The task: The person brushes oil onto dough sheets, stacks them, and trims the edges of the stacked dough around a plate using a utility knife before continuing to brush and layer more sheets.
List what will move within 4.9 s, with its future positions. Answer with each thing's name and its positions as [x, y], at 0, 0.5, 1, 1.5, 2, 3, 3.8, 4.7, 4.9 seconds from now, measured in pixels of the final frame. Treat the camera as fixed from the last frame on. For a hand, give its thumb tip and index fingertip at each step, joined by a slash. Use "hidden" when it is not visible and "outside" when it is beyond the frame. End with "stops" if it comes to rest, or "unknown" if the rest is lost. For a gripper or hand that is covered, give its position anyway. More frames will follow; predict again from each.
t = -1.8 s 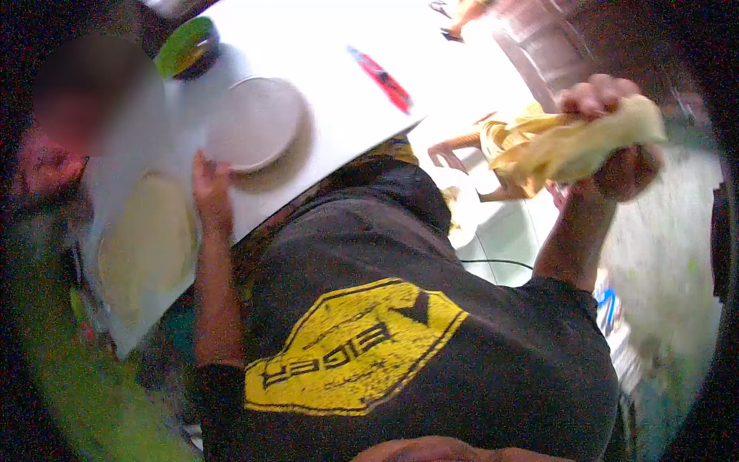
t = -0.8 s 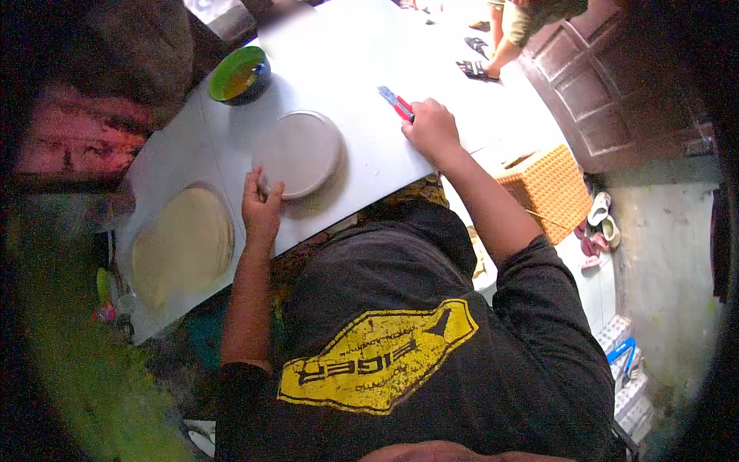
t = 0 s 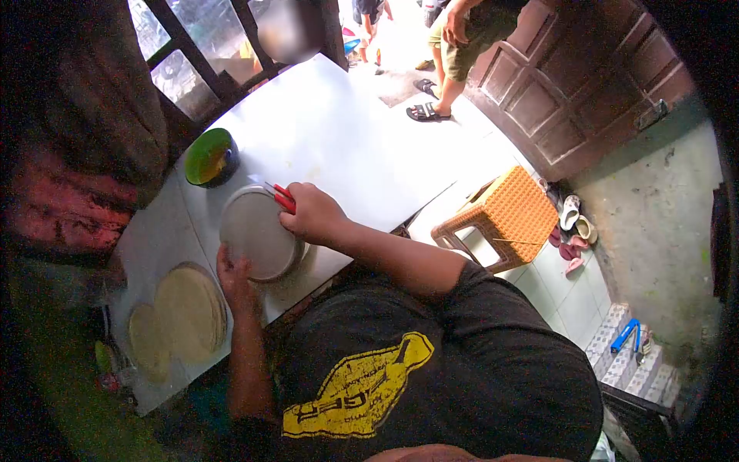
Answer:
round grey plate: [262, 232] [364, 212] [380, 191] stops
red utility knife: [279, 196] [416, 204] [416, 183] [375, 177] stops
trimmed round dough stack: hidden [274, 233] [274, 233] [274, 233] [271, 235] [222, 208] [298, 85] [278, 111] [278, 111]
left hand: [249, 258]/[234, 243] [321, 222]/[310, 202] [372, 217]/[351, 185] [307, 265]/[294, 236] [297, 286]/[285, 260] [251, 259]/[229, 252] [278, 104]/[271, 111] [224, 340]/[208, 324] [217, 340]/[206, 328]
right hand: [287, 217]/[297, 203] [412, 216]/[406, 201] [425, 197]/[421, 180] [386, 188]/[384, 173] [276, 214]/[284, 191] [240, 210]/[242, 195] [316, 62]/[322, 65] [237, 268]/[222, 262] [219, 305]/[202, 303]

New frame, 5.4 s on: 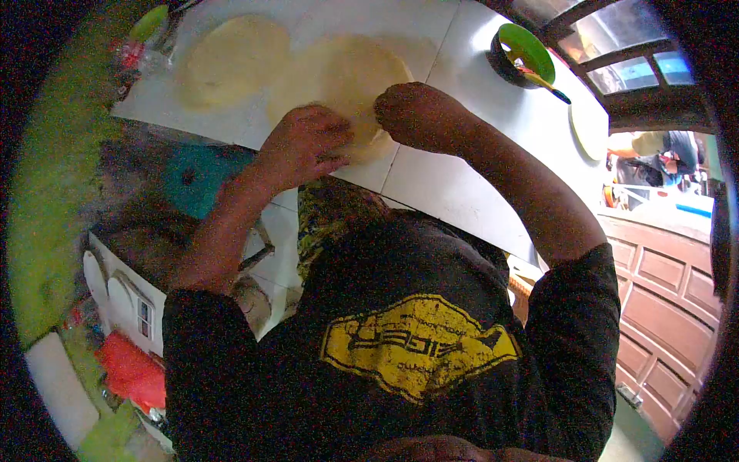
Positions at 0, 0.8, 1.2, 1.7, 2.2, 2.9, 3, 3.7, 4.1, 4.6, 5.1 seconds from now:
thin round dough sheet: [343, 98] [341, 98] [341, 29] [508, 49] [446, 158] stops
blue-tipped pastry brush: [543, 83] [543, 83] [543, 83] [543, 83] [543, 83] [523, 25] [520, 27] [507, 35] [519, 30] [414, 201] [487, 165]
left hand: [343, 159]/[348, 136] [314, 141]/[308, 122] [271, 22]/[272, 16] outside [442, 88]/[441, 73] [472, 41]/[450, 18] [467, 41]/[447, 20] [454, 25]/[458, 30] [457, 51]/[451, 36] [305, 167]/[312, 133] [302, 167]/[307, 146]
right hand: [391, 127]/[389, 118] [375, 79]/[371, 73] outside [570, 57]/[571, 48] [518, 136]/[523, 131] [508, 22]/[511, 28] [507, 22]/[508, 26] [505, 27]/[496, 32] [522, 29]/[517, 34] [420, 197]/[416, 184] [471, 170]/[477, 165]

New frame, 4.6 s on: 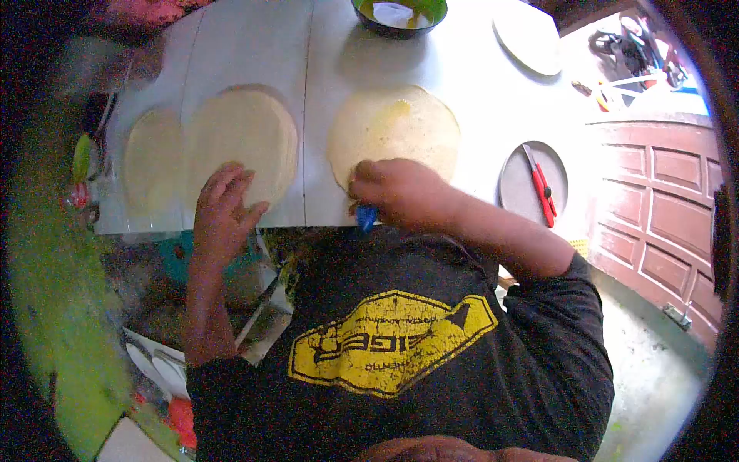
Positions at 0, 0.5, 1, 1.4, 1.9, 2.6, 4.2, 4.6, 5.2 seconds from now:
thin round dough sheet: [241, 150] [241, 150] [241, 150] [241, 150] [241, 150] [234, 146] [228, 143] [186, 39] [381, 55]
blue-tipped pastry brush: [366, 201] [405, 147] [261, 189] [253, 187] [249, 189] [260, 184] [164, 113] [234, 82] [452, 62]
left hand: [261, 206]/[252, 174] [261, 205]/[255, 185] [253, 206]/[252, 189] [250, 205]/[246, 196] [248, 202]/[251, 191] [247, 210]/[250, 194] [166, 138]/[172, 128] [106, 65]/[118, 70] [331, 85]/[335, 72]
right hand: [374, 192]/[366, 181] [418, 143]/[423, 134] [287, 170]/[275, 165] [279, 185]/[274, 173] [279, 189]/[274, 175] [276, 190]/[274, 180] [213, 97]/[223, 74] [191, 9]/outside [449, 69]/[455, 62]

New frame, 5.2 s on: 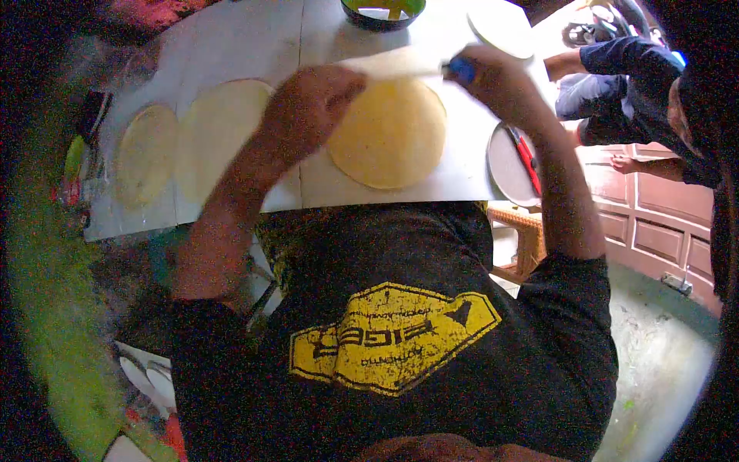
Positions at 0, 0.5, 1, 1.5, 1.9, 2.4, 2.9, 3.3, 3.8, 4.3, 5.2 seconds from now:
thin round dough sheet: [398, 66] [385, 109] [380, 118] [377, 120] [384, 124] stops
blue-tipped pastry brush: [476, 72] [450, 158] [437, 165] [434, 167] [390, 108] [407, 66] [414, 67] [357, 99] [430, 121] [445, 95] [272, 156]
left hand: [360, 91]/[359, 80] [352, 163]/[359, 150] [339, 169]/[346, 157] [334, 169]/[342, 157] [338, 173]/[337, 157] [350, 106]/[341, 73] [342, 92]/[337, 72] [339, 143]/[337, 121] [322, 218]/[320, 185] [260, 188]/[253, 170] [229, 208]/[231, 187]
right hand: [452, 76]/[456, 71] [432, 162]/[426, 157] [418, 171]/[416, 167] [415, 174]/[414, 169] [386, 112]/[375, 97] [392, 74]/[405, 72] [398, 76]/[409, 80] [360, 105]/[358, 96] [418, 133]/[414, 121] [427, 95]/[428, 87] [276, 162]/[268, 150]

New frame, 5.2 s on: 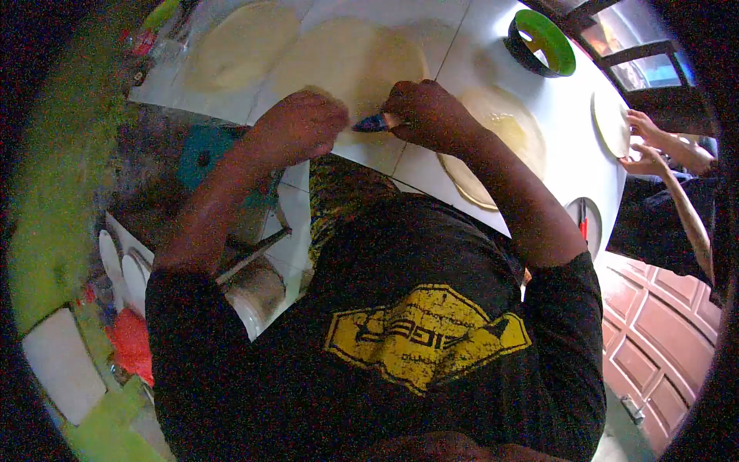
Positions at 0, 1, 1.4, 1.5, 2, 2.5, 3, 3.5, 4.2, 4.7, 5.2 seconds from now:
thin round dough sheet: [349, 76] [354, 85] [353, 88] [354, 86] outside [516, 81] [493, 136] [488, 141] [495, 139] stops
blue-tipped pastry brush: [393, 120] [390, 108] [400, 65] [402, 35] [508, 75] [590, 132] [536, 202] [535, 206] [458, 122] [527, 181] [524, 95]
left hand: [326, 142]/[341, 124] [315, 112]/[316, 97] [303, 70]/[302, 64] [305, 40]/[301, 35] outside [495, 99]/[501, 93] [448, 164]/[461, 159] [438, 174]/[449, 164] [433, 173]/[441, 157] [429, 187]/[433, 174] [353, 139]/[354, 117]
right hand: [394, 127]/[391, 112] [391, 113]/[392, 108] [396, 78]/[402, 71] [393, 51]/[403, 43] outside [581, 128]/[584, 126] [528, 197]/[526, 191] [523, 205]/[523, 194] [452, 123]/[458, 119] [521, 182]/[520, 168] [510, 97]/[517, 100]

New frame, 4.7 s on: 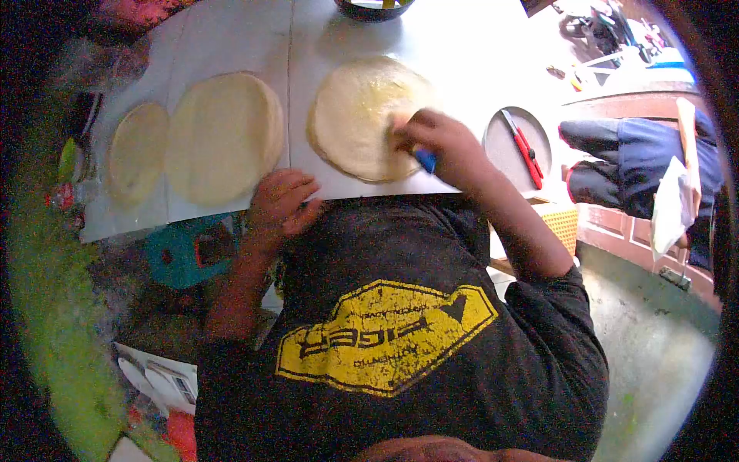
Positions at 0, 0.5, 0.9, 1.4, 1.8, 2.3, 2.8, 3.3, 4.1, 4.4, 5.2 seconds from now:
thin round dough sheet: [224, 139] [224, 139] [224, 139] [224, 139] [205, 143] [200, 142] [206, 138] [146, 31] [356, 86] [354, 96] [323, 117]
blue-tipped pastry brush: [412, 144] [366, 60] [244, 158] [251, 161] [246, 162] [217, 159] [180, 84] [279, 87] [443, 132] [436, 148] [352, 74]
left hand: [319, 202]/[316, 189] [235, 196]/[226, 179] [224, 211]/[221, 191] [214, 214]/[212, 194] [210, 216]/[210, 193] [189, 198]/[189, 181] [151, 161]/[147, 151] unknown
right hand: [406, 148]/[398, 136] [351, 71]/[363, 68] [239, 166]/[228, 162] [256, 170]/[239, 162] [246, 174]/[239, 161] [216, 171]/[215, 160] [176, 110]/[190, 89] unknown

